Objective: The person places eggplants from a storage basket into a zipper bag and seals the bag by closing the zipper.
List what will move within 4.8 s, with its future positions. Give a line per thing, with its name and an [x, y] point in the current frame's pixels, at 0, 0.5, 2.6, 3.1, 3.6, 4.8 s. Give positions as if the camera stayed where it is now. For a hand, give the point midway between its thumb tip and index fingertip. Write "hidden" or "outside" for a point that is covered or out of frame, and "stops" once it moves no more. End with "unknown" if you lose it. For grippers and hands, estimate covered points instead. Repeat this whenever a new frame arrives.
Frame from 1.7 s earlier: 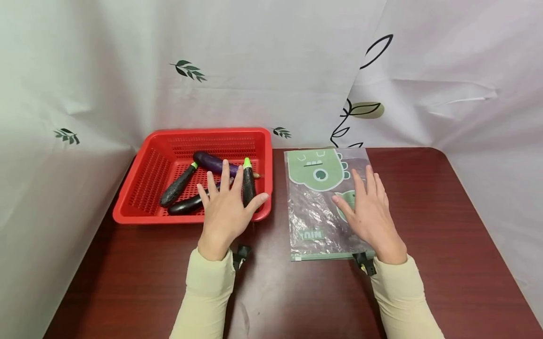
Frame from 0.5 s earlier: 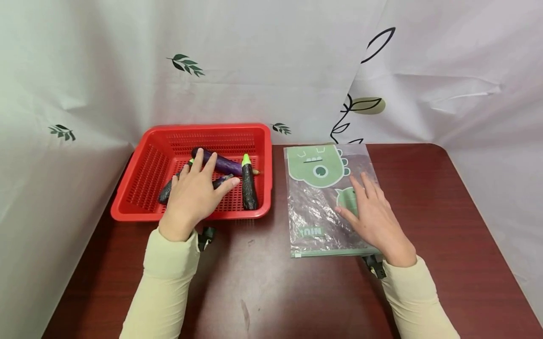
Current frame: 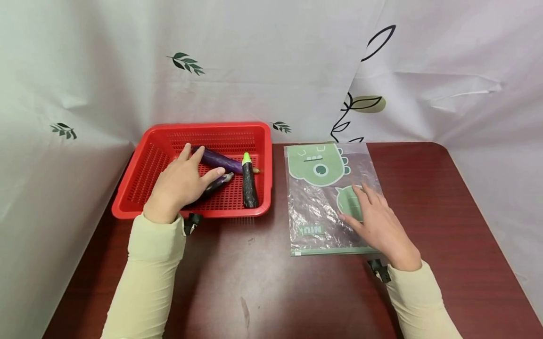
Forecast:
dark eggplant with bright green stem: [175, 182] [175, 182] [178, 177] [177, 176] [167, 173] [164, 163]
left hand: [208, 158] [196, 158] [177, 174] [172, 172] [164, 168] [152, 170]
right hand: [346, 203] [344, 211] [342, 249] [344, 244] [343, 234] [342, 229]

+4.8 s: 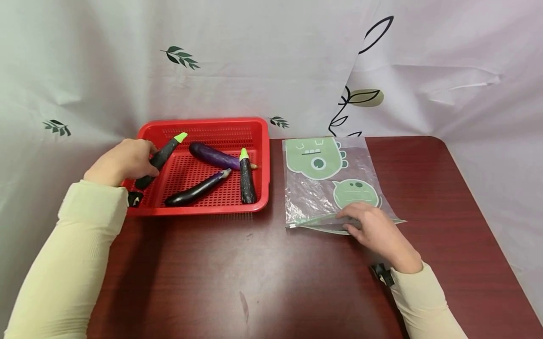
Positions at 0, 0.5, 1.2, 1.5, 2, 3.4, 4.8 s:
dark eggplant with bright green stem: [160, 160] [166, 158] [182, 159] [190, 159] [205, 164] [259, 186] [292, 200]
left hand: [148, 167] [153, 164] [167, 167] [175, 168] [189, 172] [240, 192] [275, 204]
right hand: [340, 224] [337, 220] [337, 216] [337, 215] stops

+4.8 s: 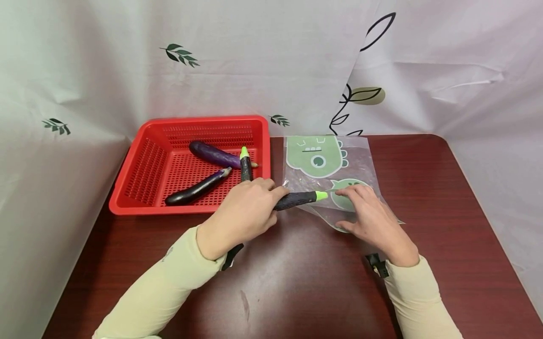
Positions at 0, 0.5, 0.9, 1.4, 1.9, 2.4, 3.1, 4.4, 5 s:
dark eggplant with bright green stem: [293, 200] [300, 200] [302, 200] [304, 201] [307, 199] [310, 201] [315, 201] [323, 202] [326, 201]
left hand: [276, 203] [283, 204] [285, 202] [291, 203] [294, 201] [300, 200] [304, 202] [316, 203] [320, 206]
right hand: [336, 211] [336, 211] [336, 211] [334, 210] [334, 209] [336, 203] [345, 197] stops

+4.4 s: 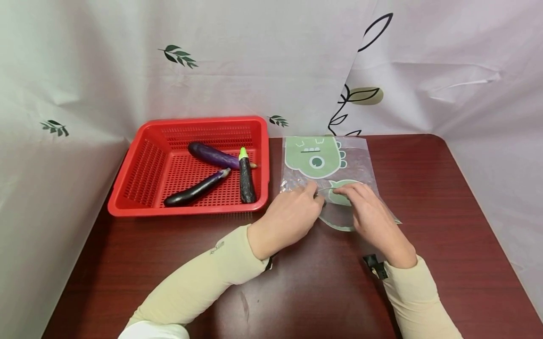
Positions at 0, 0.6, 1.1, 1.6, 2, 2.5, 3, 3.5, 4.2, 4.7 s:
dark eggplant with bright green stem: [322, 202] [325, 201] [331, 199] [335, 197] stops
left hand: [315, 203] [319, 207] [323, 207] [328, 201] [330, 199] [329, 198] [329, 198] [332, 200] [333, 207] [331, 221]

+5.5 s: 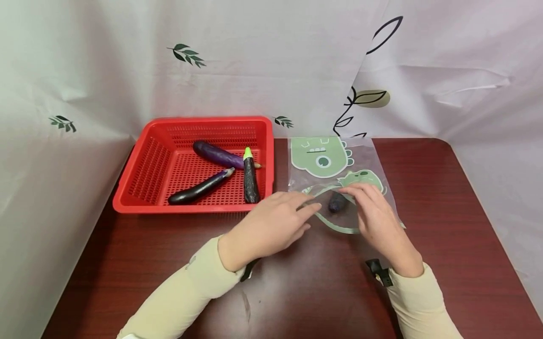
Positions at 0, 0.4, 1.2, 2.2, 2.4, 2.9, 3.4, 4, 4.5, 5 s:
left hand: [311, 218] [287, 194] [247, 172] [203, 145] [202, 145] [201, 148] [202, 153] [198, 159] [194, 160] [189, 160]

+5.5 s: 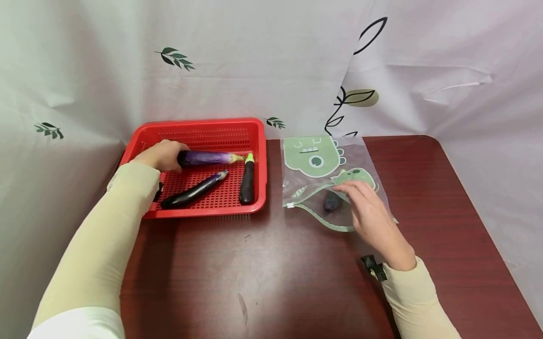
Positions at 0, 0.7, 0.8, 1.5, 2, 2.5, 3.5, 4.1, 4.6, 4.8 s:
long purple eggplant: [203, 158] [203, 154] [204, 154] [212, 152] [219, 154] [226, 161] [252, 179] [268, 190] [278, 196] [281, 198]
left hand: [180, 162] [178, 158] [179, 158] [185, 156] [192, 158] [199, 165] [222, 182] [235, 191] [246, 198] [252, 200]

